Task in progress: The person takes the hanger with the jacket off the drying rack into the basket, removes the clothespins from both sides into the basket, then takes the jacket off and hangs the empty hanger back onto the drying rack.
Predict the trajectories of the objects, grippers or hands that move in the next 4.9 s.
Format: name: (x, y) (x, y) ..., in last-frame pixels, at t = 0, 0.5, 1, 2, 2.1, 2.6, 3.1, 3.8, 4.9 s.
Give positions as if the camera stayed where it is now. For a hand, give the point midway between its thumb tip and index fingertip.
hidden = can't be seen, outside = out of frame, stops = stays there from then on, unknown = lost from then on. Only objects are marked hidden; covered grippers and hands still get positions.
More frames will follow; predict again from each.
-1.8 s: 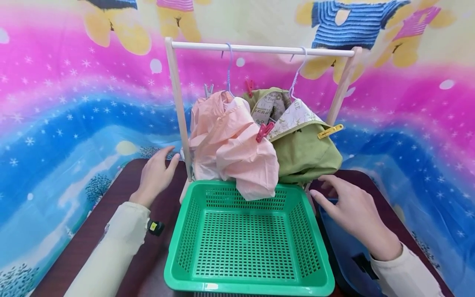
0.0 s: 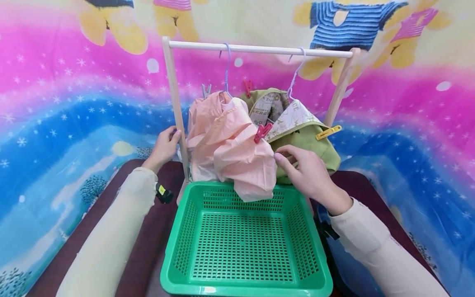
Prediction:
pink shirt jacket: (231, 146) (231, 146) (230, 147) (232, 146) (233, 146) (234, 147) (237, 144) (242, 143) (256, 148)
blue wire hanger: (227, 89) (227, 89) (227, 89) (227, 89) (228, 89) (226, 89) (230, 83) (239, 78) (266, 82)
red clothespin: (262, 133) (262, 133) (262, 133) (268, 131) (269, 130) (273, 125) (279, 121) (290, 122) (324, 133)
gray clothespin: (206, 91) (206, 91) (206, 91) (203, 91) (201, 91) (195, 95) (197, 88) (201, 83) (214, 86)
right hand: (276, 154) (264, 148) (263, 149) (267, 145) (269, 144) (276, 140) (284, 137) (293, 135) (324, 148)

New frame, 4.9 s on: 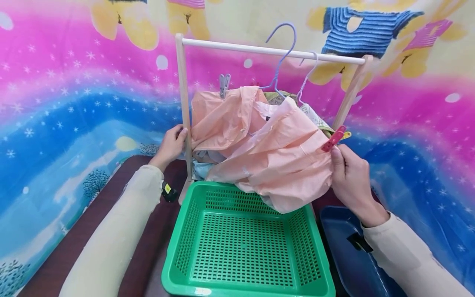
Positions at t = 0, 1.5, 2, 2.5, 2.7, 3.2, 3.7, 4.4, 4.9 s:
pink shirt jacket: (263, 150) (268, 179) (262, 187) (259, 192) (258, 193) (257, 193) (259, 193) (261, 192) (255, 195)
blue wire hanger: (276, 84) (277, 129) (269, 147) (262, 157) (260, 159) (261, 160) (263, 159) (276, 160) (266, 163)
red clothespin: (334, 139) (345, 174) (338, 184) (330, 193) (328, 195) (328, 195) (329, 194) (338, 192) (326, 192)
gray clothespin: (224, 86) (216, 137) (211, 157) (209, 171) (208, 174) (209, 174) (210, 173) (214, 174) (209, 181)
left hand: (189, 127) (190, 127) (190, 127) (190, 127) (190, 127) (186, 135) (203, 190) (203, 194) (205, 201)
right hand: (334, 154) (345, 189) (338, 199) (331, 207) (330, 210) (330, 211) (331, 210) (340, 208) (330, 209)

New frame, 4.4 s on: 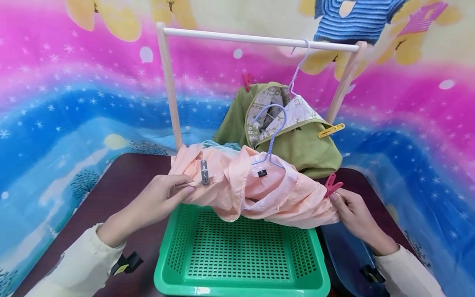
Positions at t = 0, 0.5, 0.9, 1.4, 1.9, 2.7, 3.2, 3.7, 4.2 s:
pink shirt jacket: (254, 189) (248, 192) (246, 194) stops
blue wire hanger: (269, 155) (259, 158) (252, 162) (249, 165) (247, 166) stops
red clothespin: (332, 186) (320, 187) (315, 188) (313, 190) (310, 189) (312, 194) stops
gray clothespin: (205, 172) (200, 179) (196, 183) (194, 187) (192, 189) stops
left hand: (194, 194) (196, 201) (193, 203) (190, 207) (190, 207) (189, 209) (187, 211) stops
right hand: (334, 202) (324, 203) (321, 202) (318, 201) (319, 191) (316, 186) (314, 191) (315, 189) (316, 186)

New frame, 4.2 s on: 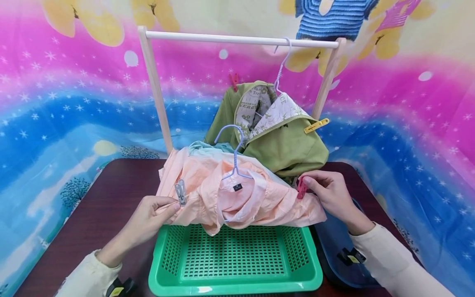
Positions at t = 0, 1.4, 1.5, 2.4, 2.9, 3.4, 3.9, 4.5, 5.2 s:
red clothespin: (301, 188) (328, 183) (329, 183) (334, 198) (336, 211) (336, 223) (336, 235) (337, 239) (337, 240)
right hand: (305, 180) (335, 176) (335, 175) (336, 191) (332, 204) (331, 221) (330, 234) stops

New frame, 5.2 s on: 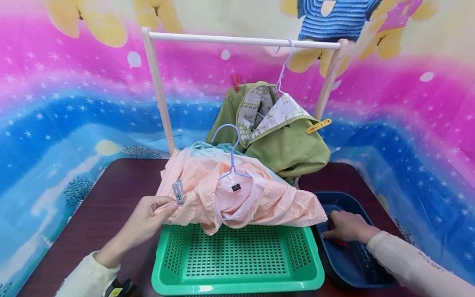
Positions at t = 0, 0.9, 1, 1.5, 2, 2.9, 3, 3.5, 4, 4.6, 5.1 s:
right hand: (330, 236) (335, 218) (335, 215) (335, 203) (327, 202) (286, 210) (283, 211) (257, 214) (243, 217) (221, 212) (199, 203)

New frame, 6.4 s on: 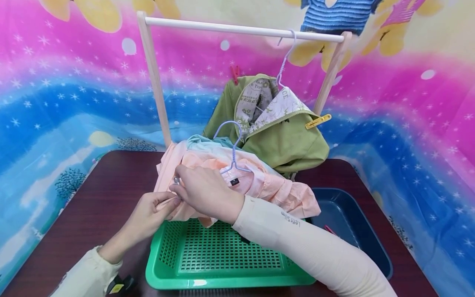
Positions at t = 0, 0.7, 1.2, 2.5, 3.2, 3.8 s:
gray clothespin: (177, 181) (178, 186) (179, 187) (191, 171) (205, 182) (225, 185)
right hand: (177, 184) (177, 184) (177, 182) (189, 171) (205, 181) (224, 181)

